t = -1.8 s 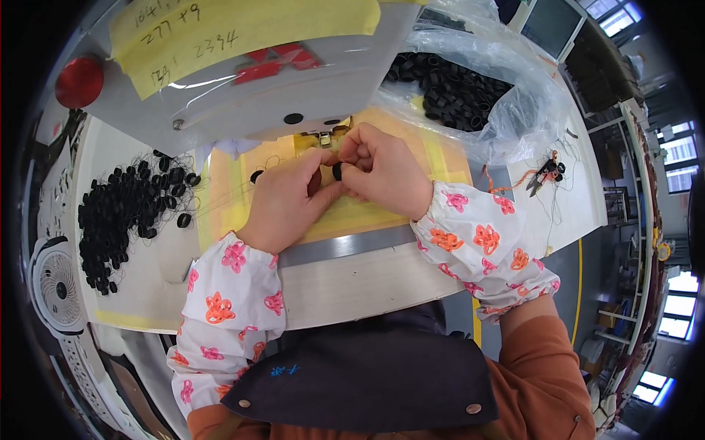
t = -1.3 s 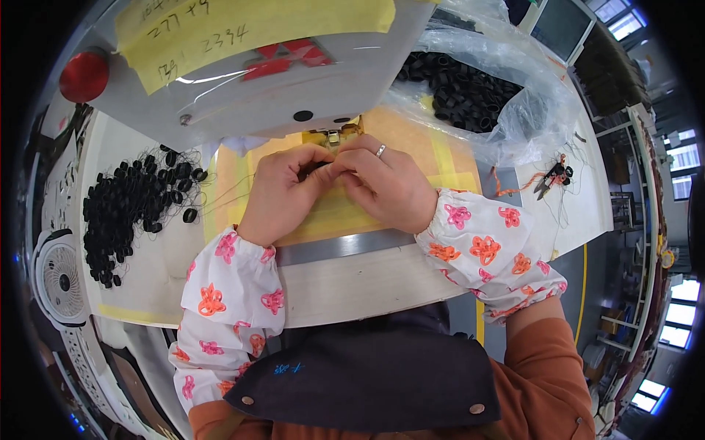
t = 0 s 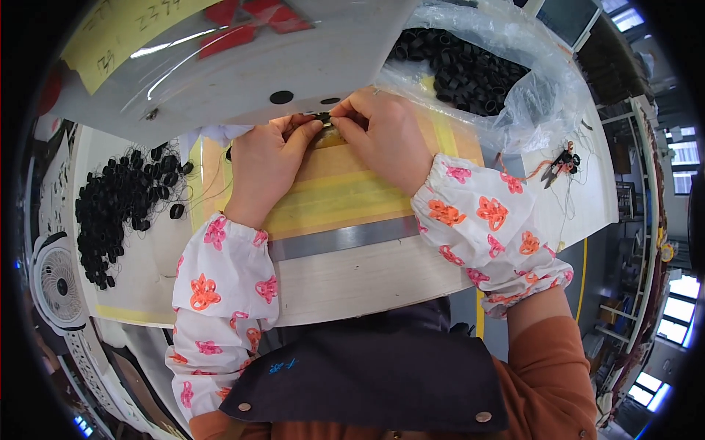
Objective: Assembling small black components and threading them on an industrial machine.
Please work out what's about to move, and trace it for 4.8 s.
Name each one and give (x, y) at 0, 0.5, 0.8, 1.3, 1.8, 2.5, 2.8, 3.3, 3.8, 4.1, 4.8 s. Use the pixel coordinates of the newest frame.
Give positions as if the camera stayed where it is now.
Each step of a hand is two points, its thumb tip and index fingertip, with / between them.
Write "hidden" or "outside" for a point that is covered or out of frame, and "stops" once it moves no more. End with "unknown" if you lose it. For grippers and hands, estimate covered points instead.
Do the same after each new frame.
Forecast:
small black elastic loop: (323, 118) (323, 116) (325, 117) (319, 117) (333, 122) (344, 187) (331, 152) (325, 124) stops
left hand: (315, 124)/(308, 123) (316, 120)/(306, 122) (313, 125)/(302, 124) (311, 120)/(302, 124) (310, 141)/(309, 135) (320, 148)/(320, 155) (320, 155)/(322, 140) (318, 132)/(308, 129) (320, 127)/(310, 126) (316, 126)/(308, 127) (314, 126)/(307, 126)
right hand: (340, 117)/(342, 111) (340, 115)/(345, 111) (341, 117)/(348, 112) (338, 116)/(347, 112) (332, 120)/(347, 114) (343, 194)/(341, 179) (337, 145)/(339, 134) (341, 126)/(345, 123) (341, 121)/(347, 113) (344, 120)/(354, 119) (344, 122)/(352, 120)

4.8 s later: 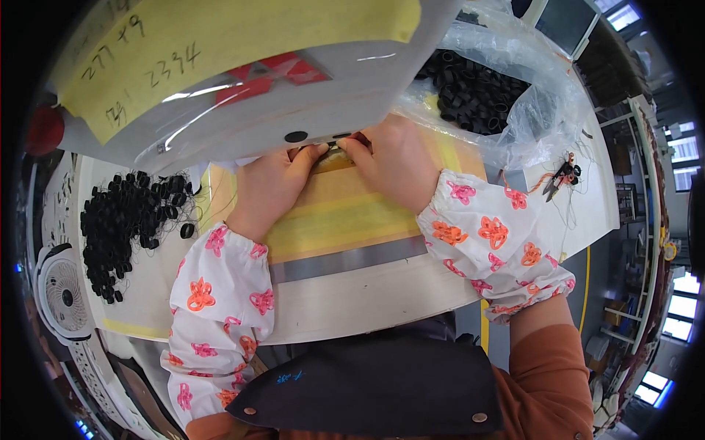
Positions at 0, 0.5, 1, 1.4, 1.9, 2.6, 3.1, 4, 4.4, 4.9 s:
small black elastic loop: (333, 145) (328, 143) (332, 141) (232, 195) (241, 193) stops
small black elastic loop: hidden hidden hidden hidden (430, 95) (357, 148) (348, 171) (335, 152) (330, 141) (329, 136)
small black elastic loop: (241, 179) (241, 179) (241, 179) (190, 186) (189, 189) hidden hidden hidden hidden hidden
left hand: (320, 145)/(312, 145) (317, 144)/(308, 147) (317, 142)/(305, 147) (209, 186)/(205, 195) (311, 152)/(299, 137) (318, 155)/(316, 153) (346, 186)/(339, 160) (331, 164)/(325, 157) (325, 149)/(316, 142) (324, 141)/(313, 140)
right hand: (350, 141)/(358, 139) (344, 137)/(351, 132) (340, 136)/(350, 131) (428, 107)/(429, 98) (438, 99)/(432, 90) (363, 150)/(350, 141) (352, 166)/(354, 155) (346, 162)/(348, 145) (347, 147)/(351, 140) (347, 136)/(349, 131)

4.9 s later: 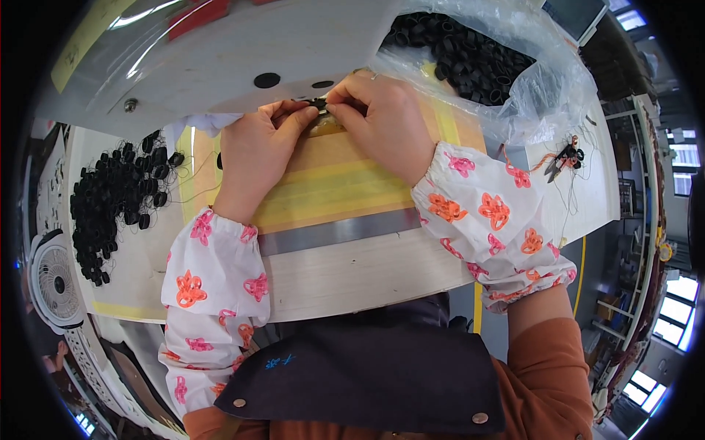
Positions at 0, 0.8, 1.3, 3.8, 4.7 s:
left hand: (312, 109)/(301, 110) (310, 107)/(296, 111) (306, 107)/(296, 111) (311, 113)/(295, 126) (311, 113)/(304, 113)
right hand: (337, 104)/(339, 99) (341, 102)/(348, 100) (333, 102)/(342, 96) (344, 107)/(350, 108) (345, 108)/(349, 105)

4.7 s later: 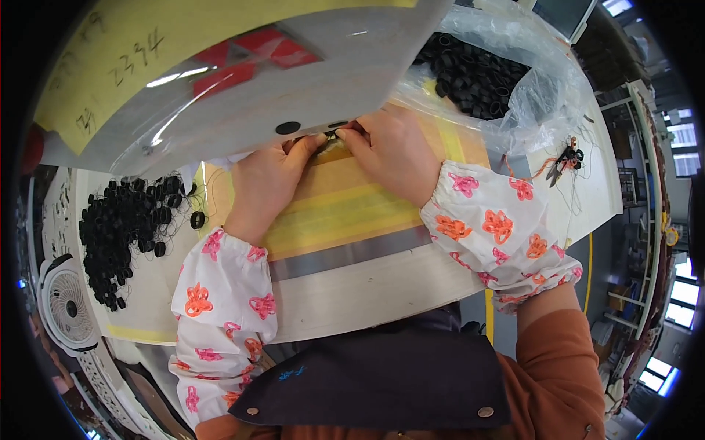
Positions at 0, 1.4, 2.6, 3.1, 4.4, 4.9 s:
small black elastic loop: (331, 135) (328, 129) (199, 210) stops
small black elastic loop: hidden hidden (427, 71) (333, 143) (328, 132) (325, 129)
left hand: (318, 138)/(310, 137) (316, 134)/(308, 136) (303, 139)/(290, 133) (306, 141)/(303, 143) (325, 142)/(312, 138) (316, 135)/(307, 136)
right hand: (350, 131)/(355, 129) (346, 129)/(354, 127) (438, 76)/(435, 68) (345, 154)/(337, 139) (342, 137)/(344, 129) (340, 128)/(341, 123)

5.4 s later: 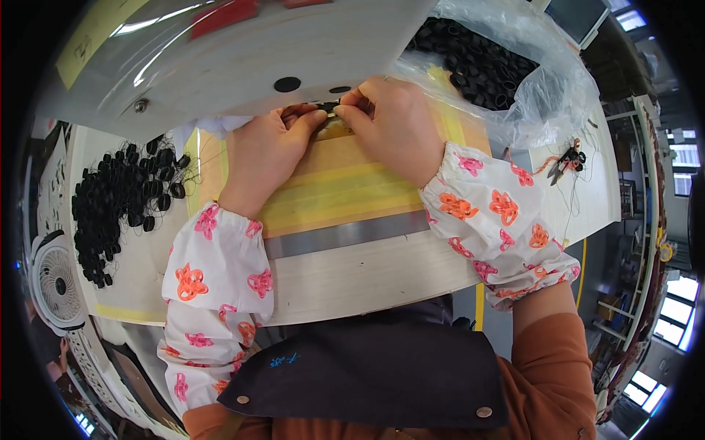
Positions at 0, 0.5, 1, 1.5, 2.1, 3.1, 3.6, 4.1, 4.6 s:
small black elastic loop: (328, 108) (319, 109) (326, 107) (346, 134) (340, 219) (326, 110) (325, 110) (330, 114) (324, 112)
left hand: (318, 112)/(309, 114) (310, 115)/(302, 122) (317, 113)/(300, 122) (329, 173)/(340, 160) (322, 151)/(325, 138) (313, 122)/(304, 121) (320, 115)/(293, 140) (320, 119)/(307, 116) (315, 118)/(296, 127)
right hand: (344, 108)/(354, 104) (339, 111)/(354, 109) (343, 108)/(357, 102) (328, 134)/(344, 127) (340, 217)/(337, 203) (342, 114)/(346, 106) (346, 114)/(355, 112) (351, 116)/(358, 111) (343, 115)/(351, 110)

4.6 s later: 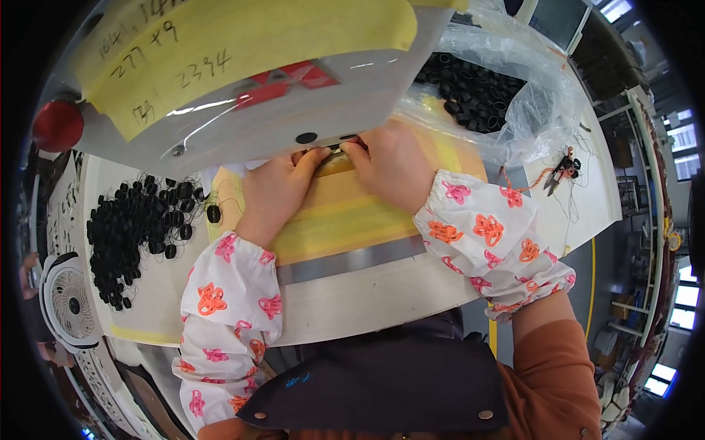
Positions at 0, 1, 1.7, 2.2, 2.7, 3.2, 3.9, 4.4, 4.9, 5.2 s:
small black elastic loop: (334, 147) (285, 192) (247, 198) stops
small black elastic loop: hidden hidden hidden (360, 147) (372, 148) (316, 179) (328, 183) (327, 188) (334, 154) (334, 142)
left hand: (324, 151)/(306, 159) (262, 185)/(249, 203) (311, 152)/(301, 148) (314, 148)/(308, 148) (326, 165)/(326, 159) (342, 175)/(333, 176) (337, 171)/(325, 170) (340, 174)/(331, 173) (330, 163)/(322, 152) (327, 150)/(318, 147)
right hand: (349, 147)/(356, 142) (378, 128)/(384, 121) (437, 66)/(431, 58) (370, 145)/(356, 136) (370, 155)/(368, 135) (342, 190)/(339, 172) (347, 171)/(340, 153) (339, 184)/(335, 165) (348, 158)/(352, 146) (351, 144)/(354, 135)

